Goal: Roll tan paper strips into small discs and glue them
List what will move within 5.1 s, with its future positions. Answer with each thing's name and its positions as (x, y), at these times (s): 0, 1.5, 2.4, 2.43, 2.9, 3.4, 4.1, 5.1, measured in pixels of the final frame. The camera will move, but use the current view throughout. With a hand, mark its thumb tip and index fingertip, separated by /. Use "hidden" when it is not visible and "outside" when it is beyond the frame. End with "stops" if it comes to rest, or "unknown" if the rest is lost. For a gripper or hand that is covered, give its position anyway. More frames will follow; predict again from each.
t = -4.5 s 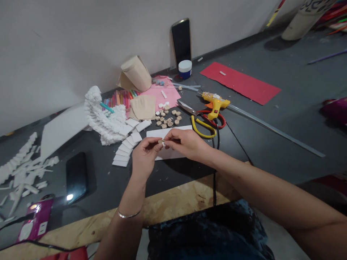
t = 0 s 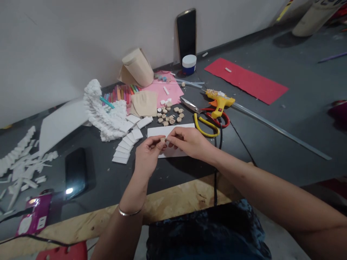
right hand: (168, 138)/(168, 143) (168, 140)/(168, 134) (170, 138)/(169, 136) (170, 138)/(169, 137) (169, 139)/(168, 138) (168, 137)/(168, 136) (168, 137)/(168, 133) (167, 139)/(164, 130)

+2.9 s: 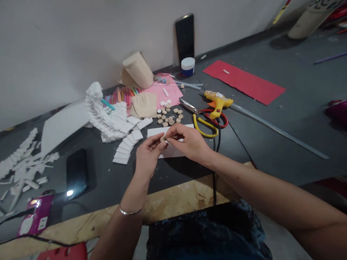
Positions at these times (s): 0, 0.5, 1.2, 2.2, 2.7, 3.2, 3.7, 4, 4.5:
left hand: (167, 141)/(164, 135) (167, 141)/(163, 136) (166, 141)/(162, 136) (166, 140)/(161, 138) (170, 146)/(159, 144) (166, 141)/(164, 135) (165, 140)/(164, 135) stops
right hand: (168, 139)/(167, 138) (168, 137)/(167, 136) (168, 137)/(167, 133) (167, 139)/(164, 130) (165, 143)/(162, 136) (166, 139)/(165, 132) (167, 137)/(167, 136) (168, 136)/(168, 138) (167, 139)/(167, 141)

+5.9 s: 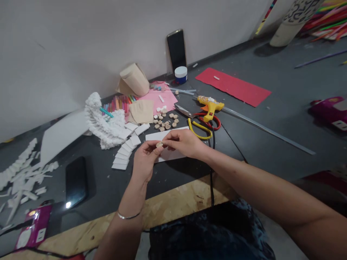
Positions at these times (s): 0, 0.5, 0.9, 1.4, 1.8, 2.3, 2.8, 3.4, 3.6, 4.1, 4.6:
small rolled tan paper disc: (159, 144) (158, 143) (145, 142) (152, 151) (147, 151) (147, 144) (152, 143) stops
yellow hot glue gun: (211, 105) (211, 105) (211, 105) (205, 107) (212, 96) (190, 124) (187, 135) (184, 148) (184, 148) (184, 147) (185, 142)
left hand: (164, 146)/(160, 143) (160, 146)/(157, 144) (147, 144)/(147, 142) (155, 151)/(148, 148) (149, 154)/(150, 149) (145, 145)/(150, 146) (150, 144)/(154, 145) stops
right hand: (163, 142)/(163, 145) (170, 125)/(169, 129) (171, 138)/(169, 138) (201, 113)/(214, 121) (209, 108)/(211, 110) (185, 137)/(188, 140) unknown

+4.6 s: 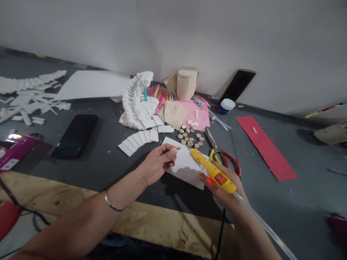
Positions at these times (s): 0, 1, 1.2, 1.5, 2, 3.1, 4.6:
small rolled tan paper disc: (177, 148) (175, 151) (171, 145) (127, 118) (186, 158) (184, 154) (188, 156)
yellow hot glue gun: (214, 172) (240, 148) stops
left hand: (179, 151)/(174, 153) (181, 154)/(174, 151) (178, 149)/(168, 147) (147, 125)/(131, 122) (191, 160)/(181, 161) (189, 157)/(183, 159) (190, 159)/(182, 162)
right hand: (198, 173)/(204, 177) (257, 152)/(243, 149) (271, 170)/(261, 161) (261, 157)/(255, 149) (200, 160)/(189, 153) (194, 168)/(186, 152) (202, 167)/(190, 156)

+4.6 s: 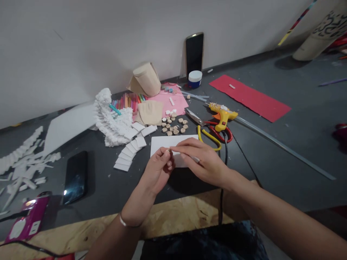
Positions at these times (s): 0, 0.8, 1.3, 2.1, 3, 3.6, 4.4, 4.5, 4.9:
small rolled tan paper disc: (169, 149) (148, 186) (151, 185) (151, 188) stops
left hand: (171, 151)/(169, 156) (151, 191)/(152, 187) (152, 189)/(156, 181) (149, 190)/(153, 183) (152, 191)/(153, 188) (152, 190)/(153, 187) (149, 193)/(152, 184) (149, 193)/(152, 185) (151, 194)/(153, 188)
right hand: (184, 154)/(170, 149) (185, 152)/(176, 149) stops

